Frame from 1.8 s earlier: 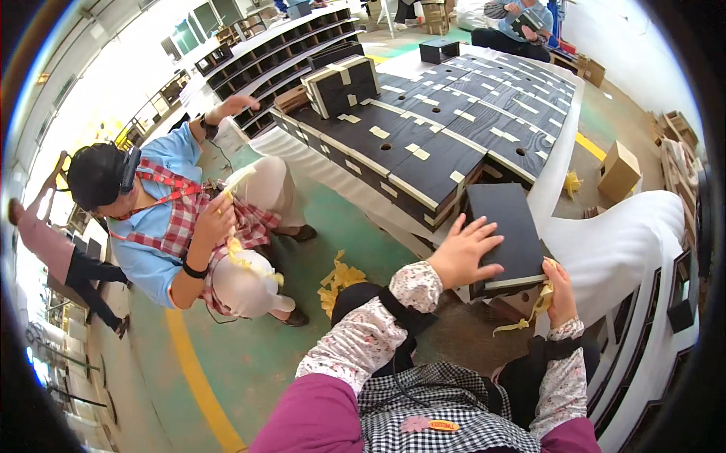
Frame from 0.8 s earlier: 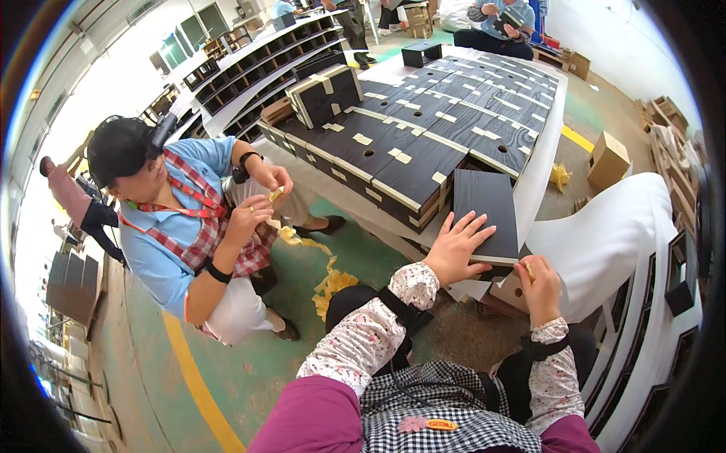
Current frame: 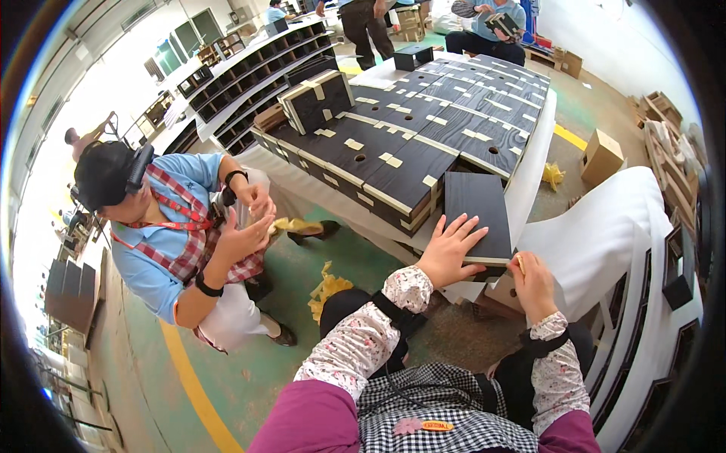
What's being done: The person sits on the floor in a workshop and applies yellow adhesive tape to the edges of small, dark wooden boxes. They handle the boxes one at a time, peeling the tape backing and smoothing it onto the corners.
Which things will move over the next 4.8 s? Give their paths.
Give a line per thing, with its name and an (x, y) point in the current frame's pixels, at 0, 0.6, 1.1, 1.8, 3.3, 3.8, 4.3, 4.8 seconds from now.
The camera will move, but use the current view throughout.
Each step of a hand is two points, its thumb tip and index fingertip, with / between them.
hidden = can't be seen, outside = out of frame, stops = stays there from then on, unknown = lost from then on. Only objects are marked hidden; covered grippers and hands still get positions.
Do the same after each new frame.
bunch of yellow tape strips: (520, 267) (519, 263) (520, 267) (561, 272) (517, 258) (516, 258) (517, 262) (555, 258)

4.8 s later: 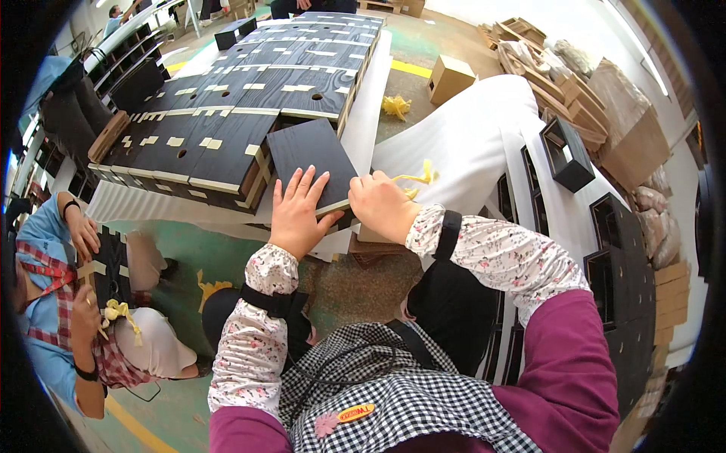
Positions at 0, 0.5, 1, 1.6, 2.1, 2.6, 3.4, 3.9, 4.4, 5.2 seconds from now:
small black wooden box: (314, 169) (317, 170) (313, 172) (317, 170) (314, 167) (314, 168) (319, 179) (318, 177) (319, 190) (300, 207)
bunch of yellow tape strips: (415, 181) (432, 185) (414, 171) (379, 208) (354, 253) (330, 260) (293, 313) (403, 216) (410, 217) (383, 218)
left hand: (337, 213)/(326, 173) (339, 213)/(326, 174) (341, 213)/(327, 173) (343, 212)/(330, 172) (318, 217)/(318, 174) (317, 215)/(318, 173) (303, 235)/(317, 175) (321, 220)/(296, 194) (260, 180)/(274, 175) (236, 231)/(246, 217)
right hand: (362, 203)/(363, 198) (372, 198)/(372, 194) (365, 198)/(366, 193) (369, 205)/(378, 202) (352, 195)/(337, 209) (344, 208)/(334, 217) (315, 330)/(318, 327) (409, 198)/(403, 166) (409, 189)/(398, 170) (350, 190)/(363, 188)

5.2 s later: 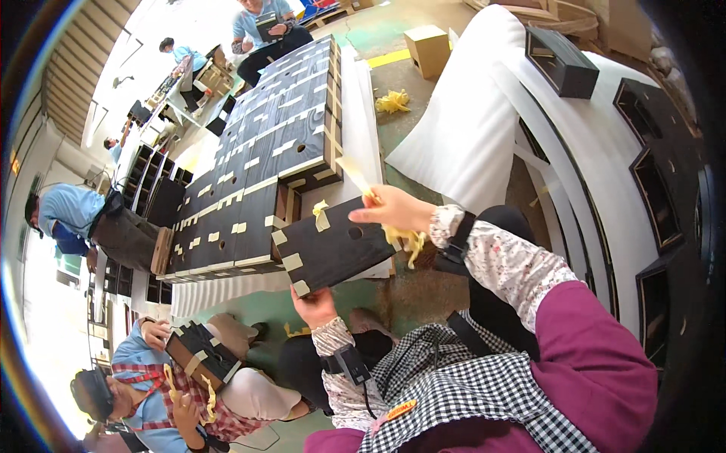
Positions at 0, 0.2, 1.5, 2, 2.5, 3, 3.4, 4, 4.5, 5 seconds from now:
small black wooden box: (335, 245) (338, 246) (324, 241) (330, 243) (322, 239) (307, 232) (316, 218) stops
bunch of yellow tape strips: (397, 230) (329, 202) (412, 203) (395, 214) (365, 216) (360, 213) (389, 225) (395, 224) (365, 231) (366, 258)
left hand: (290, 285)/(293, 271) (291, 282)/(297, 268) (301, 190)/(309, 203) (319, 197)/(313, 203) (325, 290)/(313, 247) (352, 263)/(338, 256) (371, 230)/(358, 227) (369, 231)/(359, 226) (347, 251)/(327, 220) (347, 249)/(327, 220)
right hand: (354, 221)/(369, 210) (325, 215)/(332, 197) (383, 175)/(370, 170) (366, 201)/(364, 200) (345, 206)/(343, 201) (339, 198)/(343, 194) (372, 210)/(372, 210) (375, 211)/(374, 210) (366, 231)/(363, 225) (368, 253)/(369, 250)

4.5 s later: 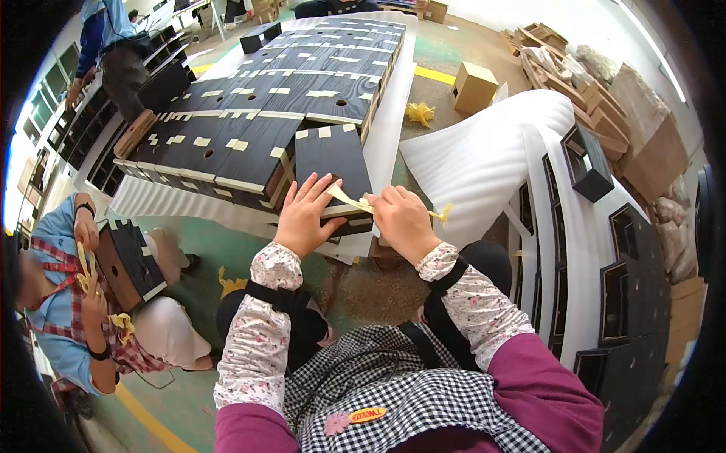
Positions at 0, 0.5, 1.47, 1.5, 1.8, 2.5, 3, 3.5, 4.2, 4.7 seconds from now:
bunch of yellow tape strips: (374, 208) (370, 234) (351, 211) (351, 214) (337, 308) (391, 216) (389, 200) (389, 210) (371, 210) (359, 190)
left hand: (342, 220)/(340, 181) (343, 218)/(339, 181) (343, 218)/(341, 180) (343, 218)/(341, 181) (344, 217)/(341, 178) (360, 200)/(358, 200) (331, 218)/(331, 214) (268, 272)/(261, 275) (300, 219)/(293, 215) (263, 248)/(265, 243)
right hand: (376, 209)/(375, 202) (375, 230)/(376, 228) (369, 227)/(363, 214) (366, 231)/(361, 218) (341, 323)/(342, 317) (380, 165)/(366, 169) (383, 161)/(371, 162) (381, 168)/(368, 168) (360, 197)/(364, 185) (358, 197)/(360, 186)

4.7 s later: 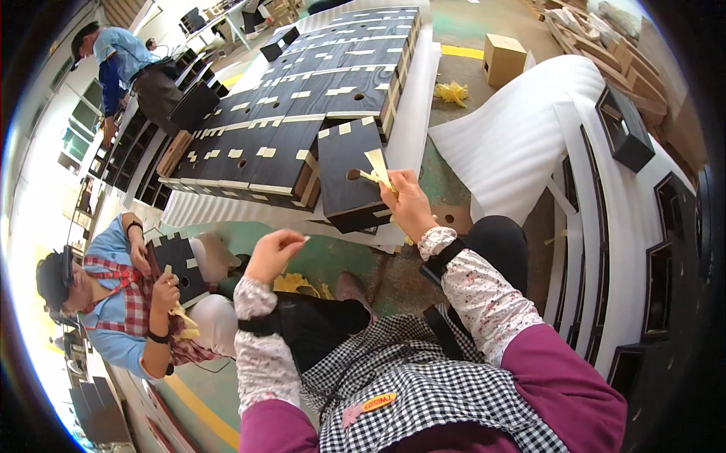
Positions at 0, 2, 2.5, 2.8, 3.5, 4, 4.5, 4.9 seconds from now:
small black wooden box: (355, 174) (378, 200) (355, 211) (353, 209) (359, 206) (360, 204) (363, 199) (356, 204)
bunch of yellow tape strips: (383, 181) (430, 224) (409, 221) (397, 174) (446, 271) (429, 309) (439, 217) (439, 221)
left hand: (299, 244)/(301, 240) (379, 215)/(389, 212) (362, 217)/(369, 212) (358, 212)/(366, 209) (359, 210)/(369, 206) (360, 209)/(367, 203) (365, 203)/(374, 199) (382, 205)/(393, 203)
right hand: (383, 188)/(385, 177) (438, 179)/(435, 165) (405, 171)/(396, 164) (397, 179)/(392, 173) (421, 229)/(406, 231) (457, 333)/(438, 340) (431, 207)/(429, 208) (425, 191)/(429, 182)

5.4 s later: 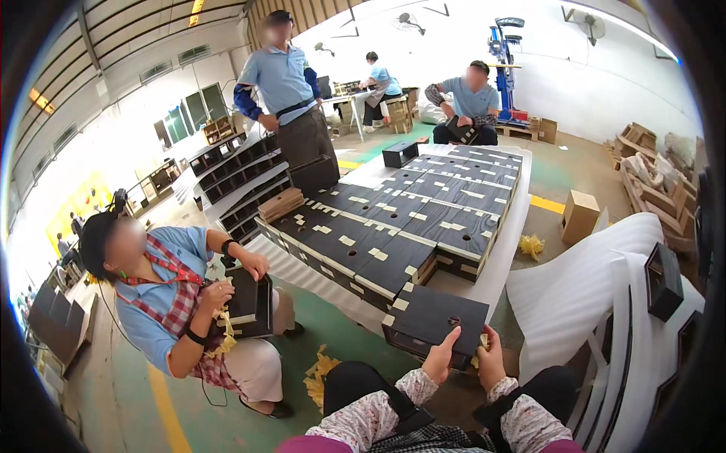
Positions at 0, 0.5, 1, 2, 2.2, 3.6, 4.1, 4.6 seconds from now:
bunch of yellow tape strips: (482, 345) (480, 358) (482, 362) (484, 356) stops
right hand: (478, 346)/(482, 327) (486, 327)/(484, 327) stops

